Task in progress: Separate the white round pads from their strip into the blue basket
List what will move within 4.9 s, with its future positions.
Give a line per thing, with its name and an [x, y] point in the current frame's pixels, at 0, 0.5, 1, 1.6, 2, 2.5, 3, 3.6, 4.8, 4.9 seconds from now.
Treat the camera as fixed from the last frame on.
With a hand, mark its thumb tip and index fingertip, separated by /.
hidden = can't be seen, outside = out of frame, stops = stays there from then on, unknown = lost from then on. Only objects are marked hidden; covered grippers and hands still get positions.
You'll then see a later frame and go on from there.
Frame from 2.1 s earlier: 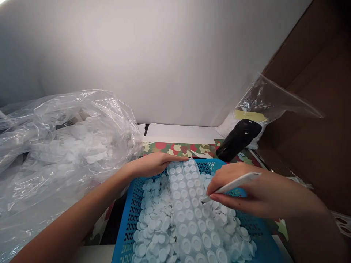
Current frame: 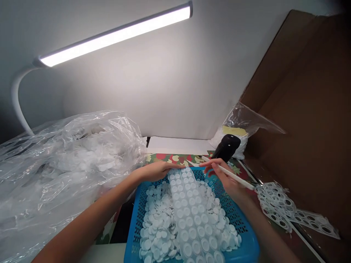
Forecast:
white craft knife: [227, 172] [200, 165] [198, 168] [198, 168] [203, 162] [200, 176] [197, 174] [198, 178] stops
left hand: [170, 170]/[187, 167] [172, 169]/[185, 171] [179, 174]/[179, 171] [175, 164]/[175, 166] [175, 165]/[175, 167] [175, 165]/[176, 164] [172, 166]/[180, 172] [180, 173]/[179, 174] stops
right hand: [213, 164]/[206, 166] [185, 165]/[192, 164] [184, 161]/[185, 157] [184, 160]/[185, 160] [189, 156]/[180, 160] [186, 186]/[186, 187] [186, 187]/[184, 191] [185, 191]/[182, 196] [184, 191]/[183, 197] [184, 191]/[185, 198]

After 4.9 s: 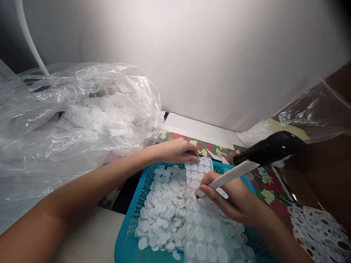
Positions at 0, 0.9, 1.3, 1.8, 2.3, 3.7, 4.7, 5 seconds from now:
white craft knife: [225, 179] [230, 167] [216, 177] [234, 176] [230, 189] [246, 185] [218, 207] [240, 193]
right hand: [204, 188]/[203, 196] [211, 177]/[205, 190] [202, 189]/[204, 197] [210, 189]/[212, 199] [203, 204]/[201, 207] [217, 195]/[213, 205] [196, 215]/[205, 220] [214, 202]/[210, 211]

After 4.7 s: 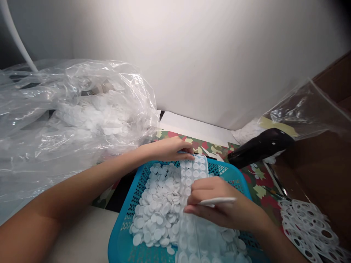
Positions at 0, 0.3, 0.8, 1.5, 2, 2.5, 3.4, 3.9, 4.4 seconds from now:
white craft knife: [210, 202] [230, 188] [229, 190] [237, 182] [230, 181] [222, 184] [220, 192] [206, 209] [239, 187]
left hand: [194, 159]/[191, 158] [194, 158]/[192, 158] [194, 158]/[192, 158] [194, 158]/[192, 158] [191, 158]/[201, 157] stops
right hand: [188, 210]/[197, 215] [205, 197]/[203, 206] [204, 193]/[211, 209] [213, 188]/[218, 207] [209, 185]/[218, 204] [200, 192]/[222, 203] [195, 212]/[197, 213] [186, 230]/[187, 227] [208, 197]/[211, 211]

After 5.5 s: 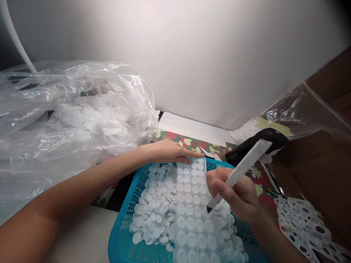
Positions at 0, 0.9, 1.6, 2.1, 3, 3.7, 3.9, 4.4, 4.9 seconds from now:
white craft knife: [237, 175] [198, 190] [204, 182] [189, 203] [203, 189] [194, 204] [189, 209] [213, 185] [210, 192]
right hand: [211, 183]/[216, 199] [187, 209]/[201, 214] [191, 192]/[203, 203] [186, 225]/[204, 221] [191, 205]/[200, 214] [188, 232]/[200, 228] [189, 237]/[204, 234] [197, 203]/[206, 210] [194, 222]/[200, 221]

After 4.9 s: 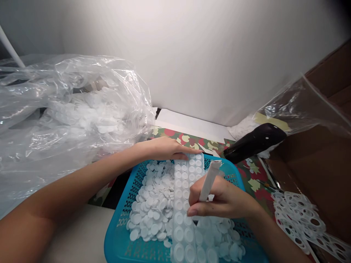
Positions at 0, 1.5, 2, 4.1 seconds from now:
white craft knife: [207, 188] [204, 197] [218, 183] [202, 214]
right hand: [190, 219]/[197, 217] [185, 226]/[191, 222] [195, 201]/[198, 207] [186, 246]/[184, 244]

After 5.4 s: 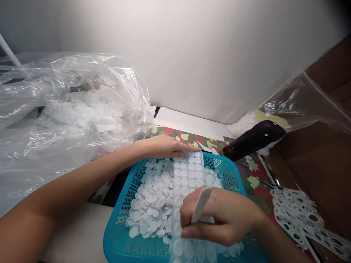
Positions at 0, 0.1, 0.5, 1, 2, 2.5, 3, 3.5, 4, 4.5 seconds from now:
white craft knife: [199, 208] [210, 195] [204, 190] [188, 223] [203, 197] [218, 200] [214, 221] [212, 230] [221, 225] [218, 222]
right hand: [186, 238]/[193, 238] [193, 220]/[199, 227] [192, 213]/[199, 222] [189, 247]/[197, 243] [195, 226]/[207, 229] [194, 238]/[205, 244] [182, 262]/[184, 253] outside/[185, 261] [188, 259]/[195, 257] [189, 257]/[198, 256]

